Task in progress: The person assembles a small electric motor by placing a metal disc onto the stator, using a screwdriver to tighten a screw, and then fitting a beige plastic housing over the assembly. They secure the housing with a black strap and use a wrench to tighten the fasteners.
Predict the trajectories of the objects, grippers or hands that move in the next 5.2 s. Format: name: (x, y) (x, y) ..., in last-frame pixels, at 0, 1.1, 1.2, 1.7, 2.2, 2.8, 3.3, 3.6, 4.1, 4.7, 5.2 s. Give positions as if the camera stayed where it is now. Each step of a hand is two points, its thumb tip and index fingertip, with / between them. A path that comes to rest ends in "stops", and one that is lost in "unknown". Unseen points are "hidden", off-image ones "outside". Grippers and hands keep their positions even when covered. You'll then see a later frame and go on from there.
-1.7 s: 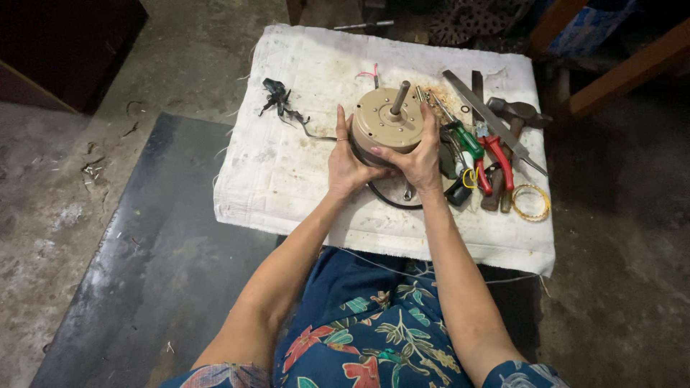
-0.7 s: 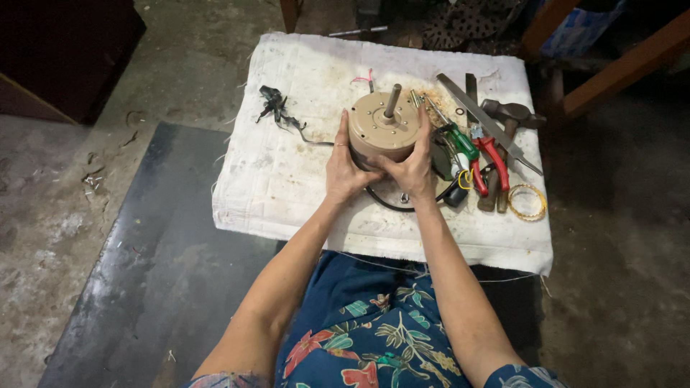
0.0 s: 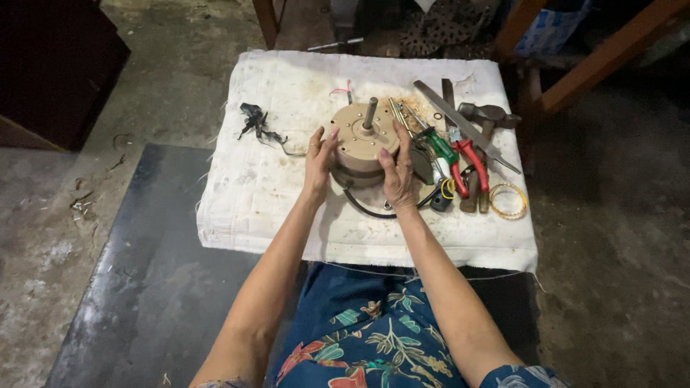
left hand: (330, 138)/(323, 127) (340, 141)/(348, 138) (340, 141)/(347, 139) (337, 134)/(347, 131) (335, 126)/(348, 124) (330, 113)/(346, 110) (317, 117)/(339, 155) (331, 138)/(334, 156) (355, 173)/(333, 118) (358, 158)/(332, 114) (358, 164)/(336, 118)
right hand: (383, 152)/(397, 121) (398, 146)/(399, 129) (398, 144)/(400, 125) (364, 169)/(397, 133) (359, 186)/(365, 134) (359, 173)/(363, 121) (377, 167)/(376, 107) (382, 161)/(384, 105) (380, 160)/(378, 103) (376, 161)/(376, 98) (429, 110)/(427, 107)

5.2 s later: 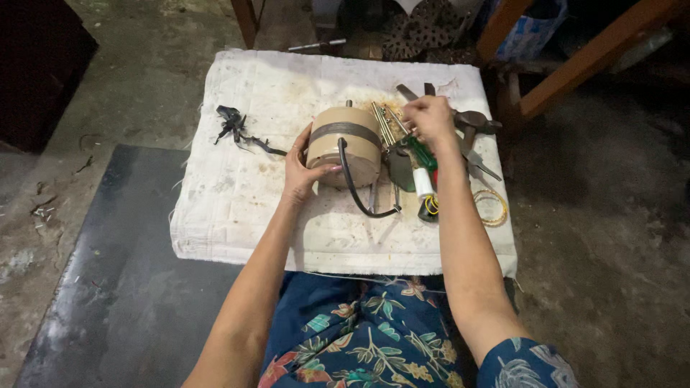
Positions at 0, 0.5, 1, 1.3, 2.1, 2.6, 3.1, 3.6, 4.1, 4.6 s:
long thin metal bolt: hidden hidden (389, 114) (398, 97) (418, 114) (422, 107) (428, 107) (456, 105) (436, 122) (425, 120)
right hand: (409, 114)/(407, 111) (380, 126)/(393, 127) (391, 123)/(392, 121) (396, 115)/(399, 115) (418, 114)/(412, 118) (424, 109)/(416, 113) (430, 113)/(420, 117) (457, 107)/(447, 109) (438, 120)/(430, 131) (425, 127)/(421, 132)

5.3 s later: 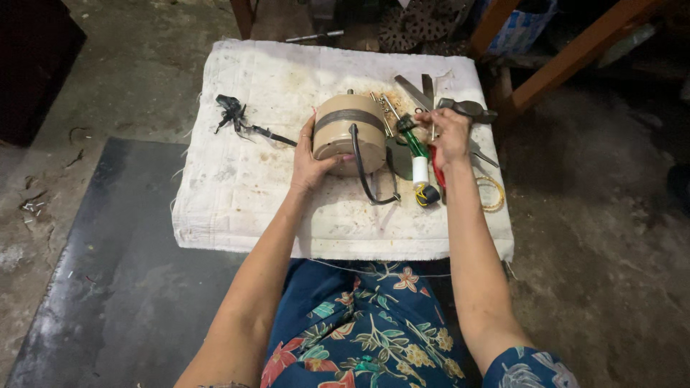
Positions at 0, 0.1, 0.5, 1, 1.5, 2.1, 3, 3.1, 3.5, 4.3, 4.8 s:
long thin metal bolt: (433, 112) (437, 112) (433, 135) (428, 150) (437, 131) (446, 115) (450, 113) (450, 111) (472, 102) (471, 107) (468, 108)
left hand: (346, 158)/(317, 113) (348, 158)/(318, 113) (345, 159)/(317, 112) (347, 161)/(317, 114) (342, 160)/(315, 112) (337, 164)/(295, 111) (412, 146)/(412, 139) (411, 145)/(413, 140) (405, 151)/(401, 152) (411, 142)/(413, 141) (413, 143)/(423, 128)
right hand: (435, 113)/(429, 114) (439, 116)/(433, 123) (433, 133)/(429, 141) (426, 144)/(422, 151) (439, 130)/(432, 133) (451, 122)/(440, 126) (457, 116)/(445, 122) (457, 116)/(446, 123) (477, 108)/(465, 113) (475, 111)/(464, 117) (470, 111)/(460, 117)

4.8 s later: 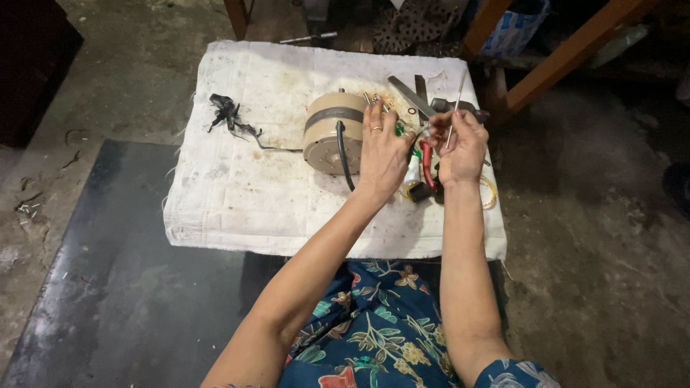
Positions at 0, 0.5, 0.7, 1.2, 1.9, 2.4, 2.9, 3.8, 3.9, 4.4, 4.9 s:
long thin metal bolt: (456, 110) (421, 124) (384, 130) (310, 157) (314, 166) (317, 162) (319, 158) (322, 160) stops
left hand: (403, 145)/(412, 130) (416, 129)/(414, 120) (387, 125)/(389, 123) (308, 160)/(310, 151) (315, 176)/(315, 163) (317, 170)/(313, 155) (311, 149)/(296, 132) (287, 137)/(307, 135) (288, 138)/(304, 134) (329, 169)/(323, 183) (323, 165)/(327, 177)
right hand: (458, 113)/(448, 119) (421, 130)/(416, 123) (394, 150)/(389, 137) (341, 104)/(337, 94) (342, 111)/(339, 97) (344, 112)/(342, 97) stops

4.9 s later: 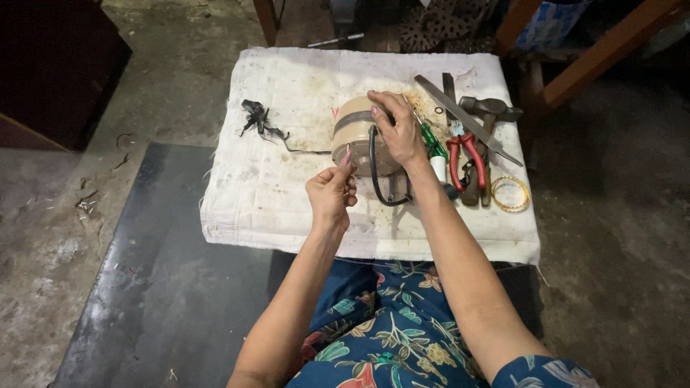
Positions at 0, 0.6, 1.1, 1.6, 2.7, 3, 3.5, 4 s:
long thin metal bolt: (348, 157) (348, 159) (348, 157) (352, 158) (371, 163) stops
left hand: (347, 162)/(351, 173) (358, 161)/(351, 176) (347, 161)/(352, 171) (355, 159)/(361, 173) (369, 168)/(324, 115) stops
right hand: (374, 108)/(370, 95) (375, 108)/(372, 94) (374, 108)/(372, 94) (377, 111)/(373, 95) (375, 168)/(383, 153) (389, 170)/(386, 164) (384, 178)/(383, 169) (378, 176)/(382, 176)

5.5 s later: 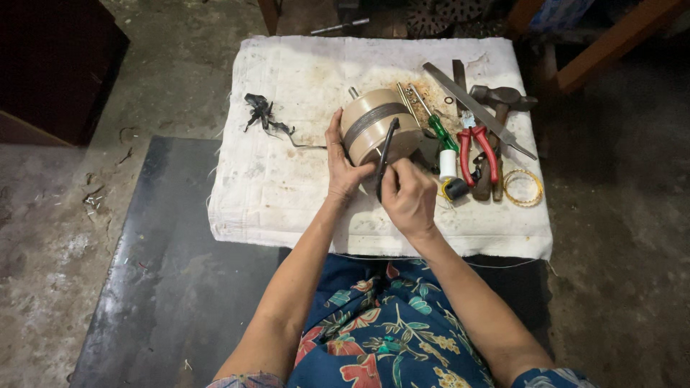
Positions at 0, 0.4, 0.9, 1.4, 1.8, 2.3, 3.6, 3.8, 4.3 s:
long thin metal bolt: (383, 158) (384, 160) (398, 161) (383, 173) (461, 151) hidden (419, 127) (419, 121) (408, 110)
left hand: (377, 166)/(337, 109) (376, 165)/(338, 110) (370, 160)/(354, 94) (361, 156)/(361, 91) (355, 157)/(356, 92) (337, 151)/(364, 84) (421, 190)/(406, 162) (396, 206)/(401, 195) (340, 189)/(301, 186)
right hand: (388, 168)/(394, 174) (389, 172)/(396, 176) (415, 178)/(412, 188) (400, 194)/(393, 201) (464, 157)/(457, 164) (430, 130)/(438, 126) (412, 150)/(421, 120) (413, 133)/(419, 115) (416, 98)/(413, 83)

